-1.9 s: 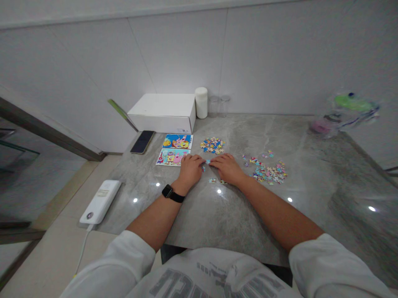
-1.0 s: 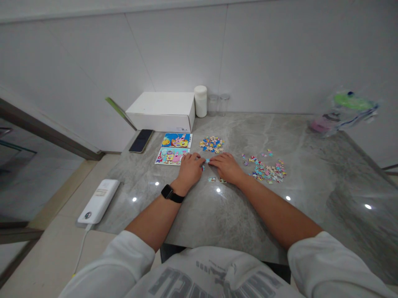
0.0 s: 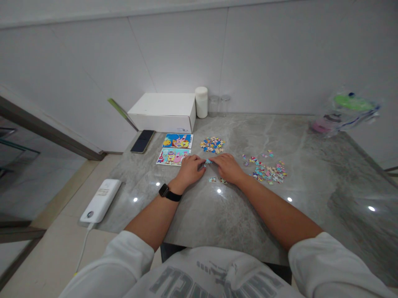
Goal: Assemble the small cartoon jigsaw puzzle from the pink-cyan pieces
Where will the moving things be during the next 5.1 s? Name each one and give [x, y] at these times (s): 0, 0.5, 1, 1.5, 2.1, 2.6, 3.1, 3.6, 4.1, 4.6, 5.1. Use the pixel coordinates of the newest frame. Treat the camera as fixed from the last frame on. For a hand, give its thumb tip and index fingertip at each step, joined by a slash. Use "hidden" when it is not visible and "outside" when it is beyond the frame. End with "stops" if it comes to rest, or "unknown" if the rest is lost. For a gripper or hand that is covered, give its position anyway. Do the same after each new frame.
right hand: [219, 166]/[208, 160] [217, 166]/[208, 161] [216, 167]/[208, 161] [216, 167]/[208, 162] [216, 167]/[208, 162] [217, 168]/[208, 163] [215, 166]/[207, 160] [229, 152]/[221, 146] [265, 157]/[257, 151] [274, 163]/[266, 158] [271, 167]/[263, 160]

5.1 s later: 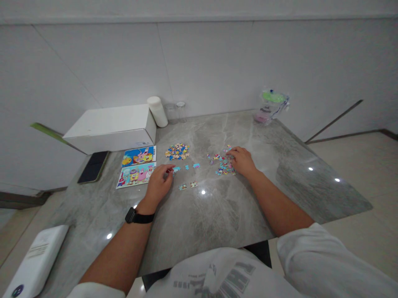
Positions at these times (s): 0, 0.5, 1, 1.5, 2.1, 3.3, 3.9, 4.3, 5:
cyan puzzle piece: hidden hidden [227, 158] [229, 154] [225, 155] [196, 156] [191, 165] stops
left hand: [171, 172]/[175, 168] [172, 172]/[175, 168] [172, 172]/[175, 168] [172, 172]/[176, 168] [173, 172]/[176, 169] [179, 168]/[184, 164] [184, 174]/[188, 170] stops
right hand: [233, 159]/[225, 155] [230, 160]/[222, 158] [232, 158]/[226, 158] [229, 157]/[226, 155] [224, 158]/[223, 157] [197, 158]/[193, 158] [192, 165]/[190, 165] stops

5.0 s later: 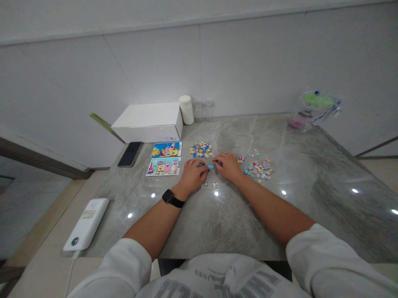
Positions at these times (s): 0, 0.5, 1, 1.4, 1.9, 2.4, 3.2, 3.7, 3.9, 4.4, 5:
left hand: [206, 172]/[210, 170] [207, 172]/[210, 170] [204, 172]/[209, 170] [203, 172]/[209, 170] [199, 168]/[204, 164] [197, 166]/[199, 163] [204, 169]/[206, 168] [204, 170]/[207, 168] [204, 170]/[207, 168] [204, 170]/[206, 168] [200, 167]/[203, 165]
right hand: [215, 163]/[212, 163] [215, 169]/[210, 167] [215, 169]/[209, 168] [216, 168]/[210, 166] [218, 163]/[211, 160] [248, 137]/[242, 134] [262, 167]/[254, 165] [261, 169]/[251, 165] [260, 169]/[249, 163] [253, 168]/[251, 165] [254, 167]/[250, 165]

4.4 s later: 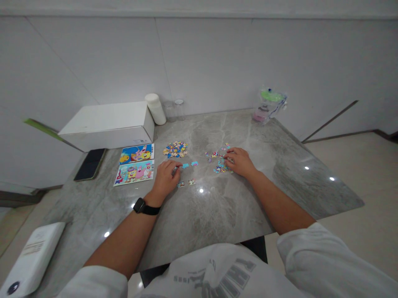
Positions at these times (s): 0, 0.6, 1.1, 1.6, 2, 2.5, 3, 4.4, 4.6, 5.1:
cyan puzzle piece: [225, 157] [221, 155] [204, 150] [186, 155] [180, 163] [186, 151] [178, 164] [181, 164] stops
left hand: [179, 169]/[181, 168] [174, 168]/[178, 165] [165, 163]/[168, 159] [167, 162]/[170, 159] [177, 166]/[176, 170] [169, 161]/[169, 165] [173, 162]/[173, 167] [174, 169]/[176, 168] [172, 169]/[174, 169] [175, 171]/[179, 168]
right hand: [226, 161]/[224, 158] [226, 160]/[224, 158] [204, 151]/[207, 150] [184, 158]/[188, 157] [180, 166]/[182, 165] [187, 153]/[185, 151] [181, 166]/[175, 161] [185, 166]/[181, 164] [182, 167]/[179, 164] [188, 163]/[184, 162]

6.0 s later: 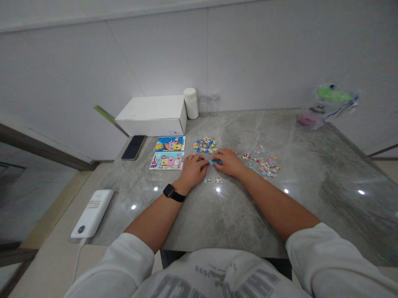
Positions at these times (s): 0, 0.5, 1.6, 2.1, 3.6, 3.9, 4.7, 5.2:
purple and pink puzzle piece: hidden hidden hidden hidden hidden hidden [249, 170] [236, 170]
left hand: [206, 167]/[210, 164] [199, 164]/[204, 158] [204, 162]/[207, 161] [207, 164]/[211, 163] [207, 163]/[210, 163] [207, 163]/[210, 162] [200, 159]/[205, 155] [193, 151]/[195, 151]
right hand: [214, 164]/[212, 161] [214, 164]/[212, 161] [248, 131]/[242, 128] [271, 157]/[266, 155] [263, 168]/[253, 167] [257, 171]/[246, 169] [250, 171]/[248, 170] [239, 170]/[235, 171]

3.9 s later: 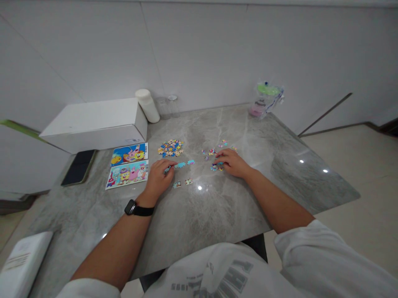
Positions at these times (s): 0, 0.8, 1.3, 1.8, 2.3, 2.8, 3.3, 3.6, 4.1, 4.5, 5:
purple and pink puzzle piece: hidden [216, 164] [201, 169] [186, 183] [164, 189] [164, 189] [164, 189] [164, 189] [164, 189] [164, 189] hidden
left hand: [173, 167]/[177, 166] [165, 164]/[170, 159] [149, 159]/[152, 158] [185, 187]/[185, 189] [162, 187]/[162, 190] [161, 185]/[161, 188] [164, 191]/[166, 189] [161, 187]/[163, 185] [165, 185]/[167, 185] [172, 185]/[176, 182] [174, 185]/[178, 182]
right hand: [223, 164]/[213, 165] [217, 166]/[215, 165] [203, 168]/[201, 169] [191, 184]/[187, 180] [196, 178]/[191, 177] [196, 178]/[191, 179] [194, 182]/[190, 184] [195, 182]/[190, 184] [194, 183]/[190, 184] [218, 154]/[214, 153] [233, 155]/[230, 154]

